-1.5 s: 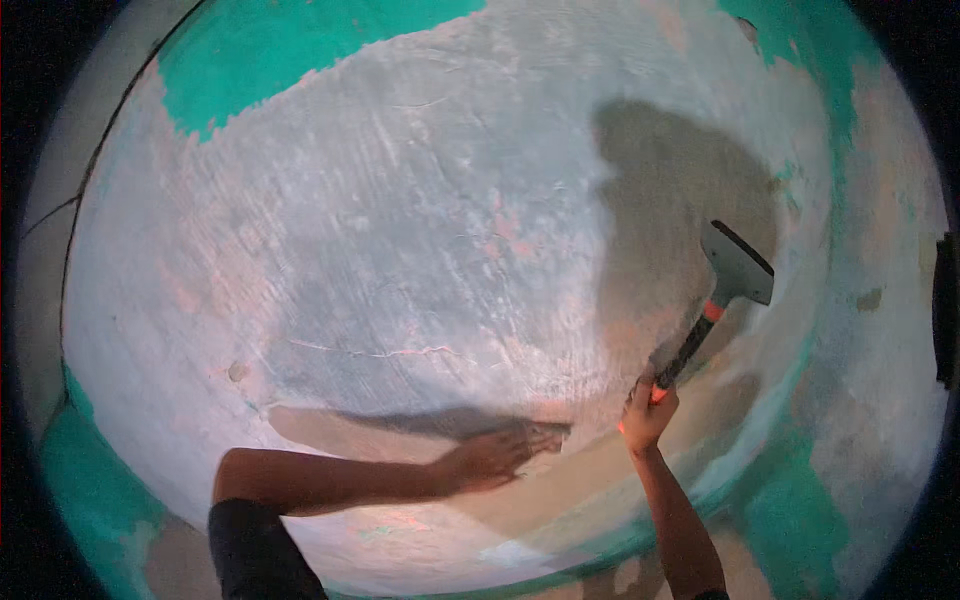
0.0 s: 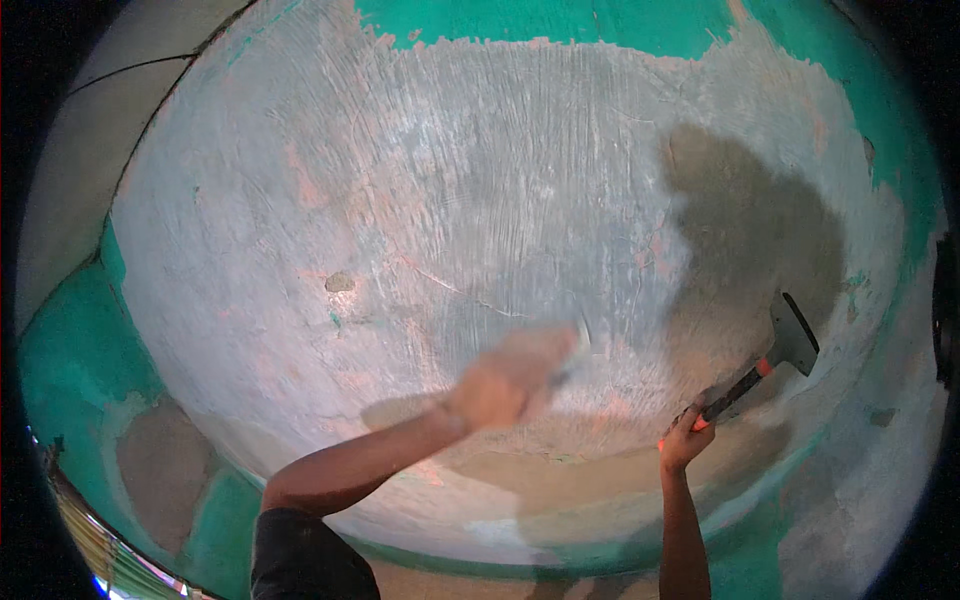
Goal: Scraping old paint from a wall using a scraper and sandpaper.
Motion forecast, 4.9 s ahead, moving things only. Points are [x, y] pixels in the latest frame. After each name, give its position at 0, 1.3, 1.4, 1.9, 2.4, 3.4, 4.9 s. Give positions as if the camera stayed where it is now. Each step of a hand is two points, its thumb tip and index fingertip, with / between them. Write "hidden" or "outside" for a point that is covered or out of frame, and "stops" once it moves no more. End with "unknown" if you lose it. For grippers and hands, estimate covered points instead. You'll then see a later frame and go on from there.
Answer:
paint scraper with black and orange handle: [762, 367] [628, 336] [619, 331] [598, 321] [603, 324] [609, 328] [594, 327]
folded piece of sandpaper: [570, 345] [469, 427] stops
left hand: [547, 374]/[559, 325] [497, 454]/[469, 428] stops
right hand: [699, 400]/[687, 420] [719, 397]/[724, 360] [716, 400]/[723, 358] [705, 408]/[714, 363] [710, 414]/[722, 364] [707, 419]/[722, 372] [690, 427]/[708, 389]

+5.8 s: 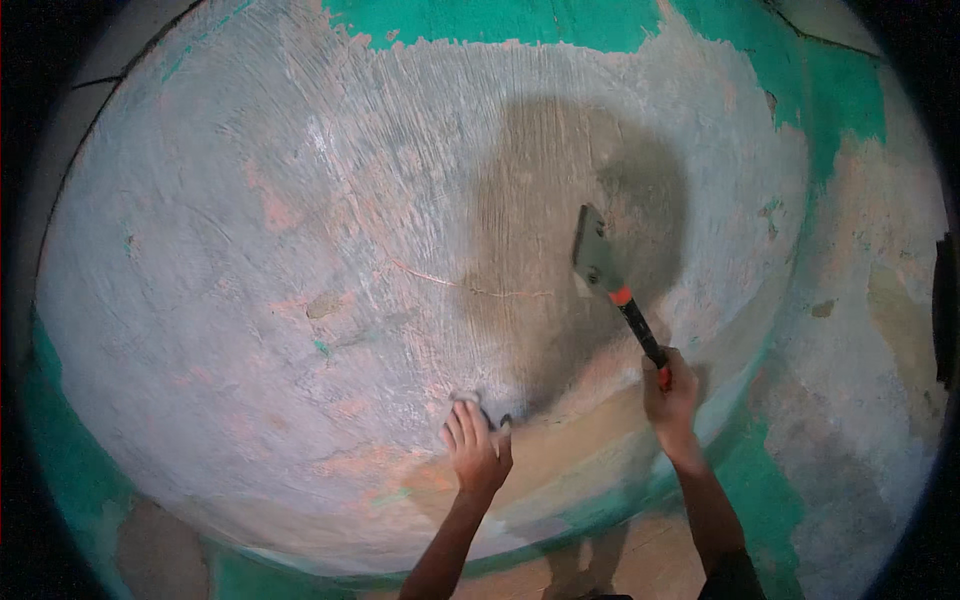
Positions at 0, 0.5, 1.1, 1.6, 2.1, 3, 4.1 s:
paint scraper with black and orange handle: [621, 297] [617, 279] [613, 274] [607, 277] [602, 281] [611, 276] [621, 271]
folded piece of sandpaper: [468, 405] [529, 257] [512, 207] [402, 68] [499, 108] [435, 307] [424, 400]
left hand: [507, 426]/[468, 402] [536, 301]/[525, 243] [511, 252]/[497, 196] [471, 125]/[439, 69] [509, 157]/[501, 91] [437, 354]/[430, 307] [456, 419]/[415, 394]
right hand: [647, 359]/[655, 357] [599, 339]/[594, 347] [594, 334]/[594, 336] [593, 335]/[594, 339] [598, 338]/[594, 349] [599, 336]/[601, 335] [609, 332]/[609, 334]

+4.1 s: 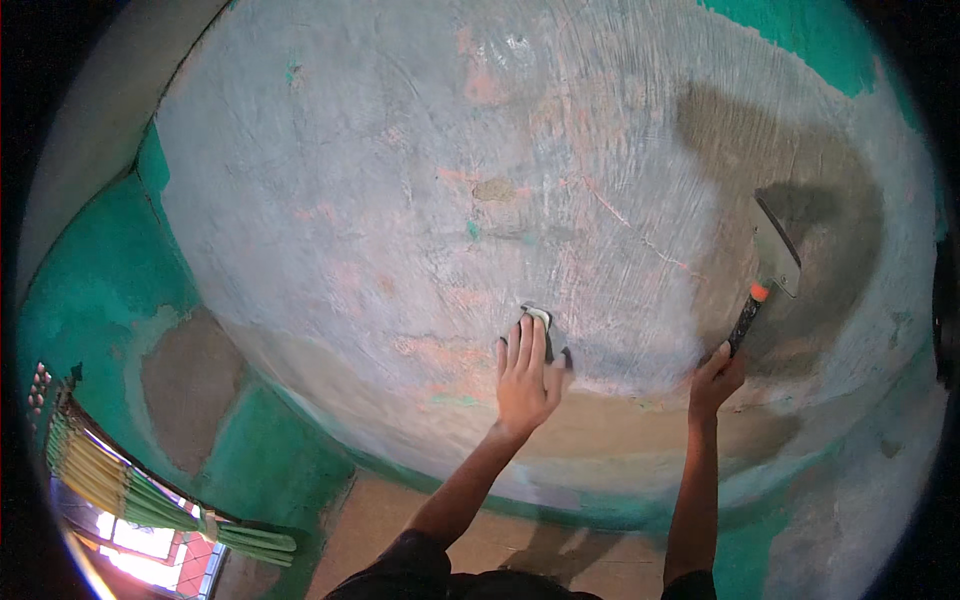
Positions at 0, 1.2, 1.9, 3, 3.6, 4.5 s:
paint scraper with black and orange handle: [759, 292] [748, 305] [751, 306] [737, 311] [738, 311] [763, 250]
folded piece of sandpaper: [535, 322] [463, 121] [564, 146] [625, 90] [566, 40] outside
left hand: [556, 354]/[530, 314] [566, 170]/[528, 118] [582, 178]/[532, 123] [607, 119]/[619, 63] [553, 73]/[564, 23] [506, 7]/outside
right hand: [724, 343]/[722, 345] [719, 352]/[716, 356] [718, 352]/[716, 357] [714, 355]/[711, 362] [715, 356]/[713, 358] [732, 317]/[722, 321]

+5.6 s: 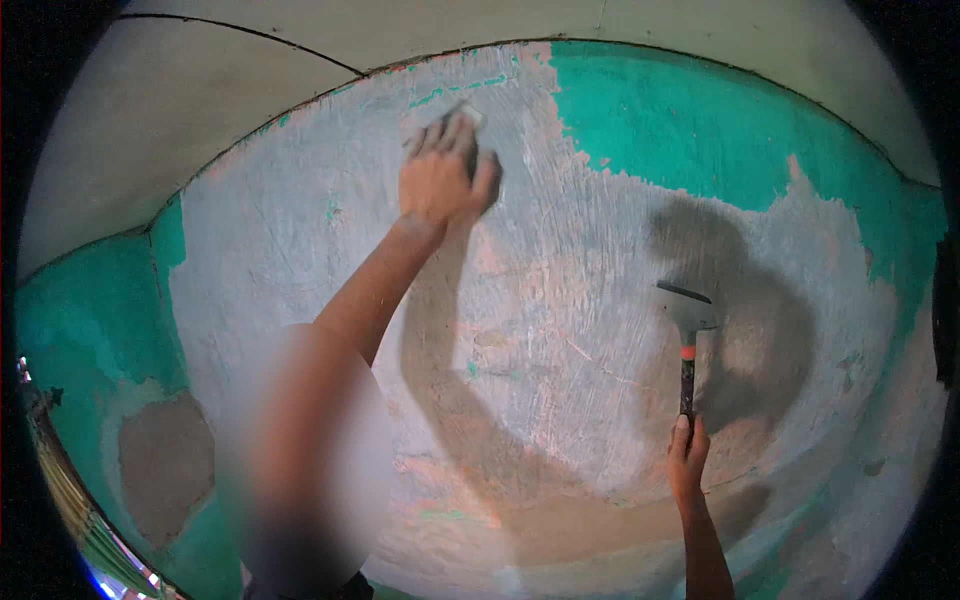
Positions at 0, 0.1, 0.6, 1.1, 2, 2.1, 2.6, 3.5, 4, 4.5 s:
paint scraper with black and orange handle: [689, 354] [687, 359] [713, 357] [710, 359] [727, 368] [728, 368] [723, 372] [667, 296] [623, 293] [612, 287]
folded piece of sandpaper: [458, 123] [483, 146] [497, 152] [542, 164] [530, 157] [499, 149] [568, 255] [480, 332] [475, 344] hidden
left hand: [495, 165]/[482, 127] [498, 171]/[488, 130] [496, 182]/[494, 140] [529, 182]/[531, 142] [519, 172]/[527, 137] [527, 199]/[541, 159] [546, 278]/[573, 241] [488, 369]/[494, 333] [486, 382]/[485, 345] unknown
right hand: [680, 423]/[676, 429] [682, 424]/[676, 432] [701, 422]/[694, 431] [696, 424]/[688, 437] [711, 431]/[702, 440] [711, 430]/[699, 440] [709, 434]/[698, 445] [721, 379]/[730, 346] [708, 359]/[700, 322] [698, 365]/[691, 322]

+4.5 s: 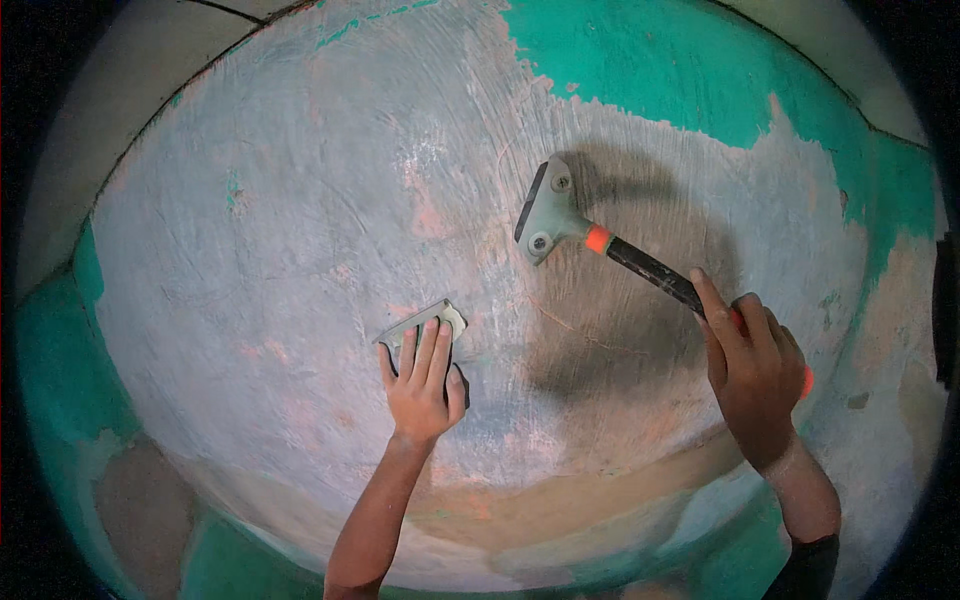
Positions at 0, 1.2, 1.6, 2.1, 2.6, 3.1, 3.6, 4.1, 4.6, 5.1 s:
paint scraper with black and orange handle: [597, 238] [595, 245] [580, 235] [637, 371] [619, 397] [605, 405] [594, 410] [619, 482] [588, 551] [584, 570]
folded piece of sandpaper: hidden [426, 325] [423, 326] [499, 148] [477, 150] [619, 203] [618, 149] [606, 377] [520, 470] [431, 490]
right hand: [708, 324]/[701, 276] [695, 343]/[699, 287] [693, 341]/[699, 283] [655, 450]/[663, 434] [609, 448]/[610, 450] [595, 448]/[599, 453] [586, 448]/[592, 454] [599, 504]/[597, 514] [578, 580]/[573, 587] [582, 597]/outside

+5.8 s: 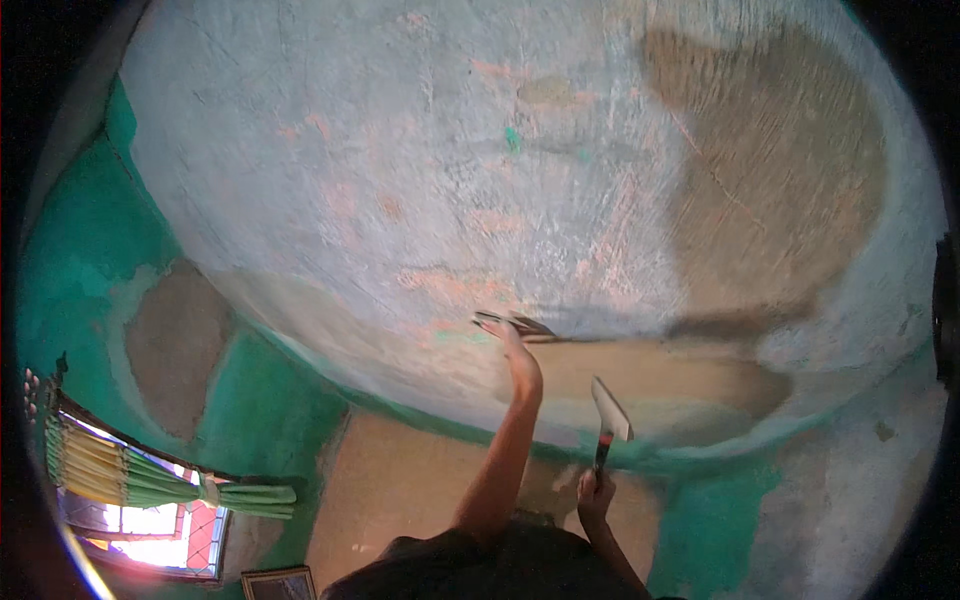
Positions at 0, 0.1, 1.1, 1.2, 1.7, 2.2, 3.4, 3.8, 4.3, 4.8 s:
paint scraper with black and orange handle: [605, 439] [607, 437] [595, 384] [579, 358] [551, 352] [605, 378] [539, 333] stops
folded piece of sandpaper: [498, 322] [479, 327] [535, 355] [568, 374] [571, 395] [649, 398] [829, 214] [868, 222] [862, 187] [816, 242]
left hand: [486, 325]/[491, 313] [476, 329]/[486, 317] [513, 357]/[512, 354] [546, 370]/[554, 369] [534, 371]/[549, 366] [588, 380]/[600, 388] [553, 364]/[548, 339] [551, 362]/[556, 358] [550, 369]/[560, 361] [543, 372]/[551, 357]
right hand: [589, 474]/[586, 485] [589, 470]/[586, 482] [592, 431]/[577, 441] [597, 412]/[573, 418] [596, 396]/[583, 381] [645, 396]/[644, 389] [796, 243]/[826, 214] [838, 226]/[868, 216] [859, 221]/[878, 206] [795, 275]/[811, 241]

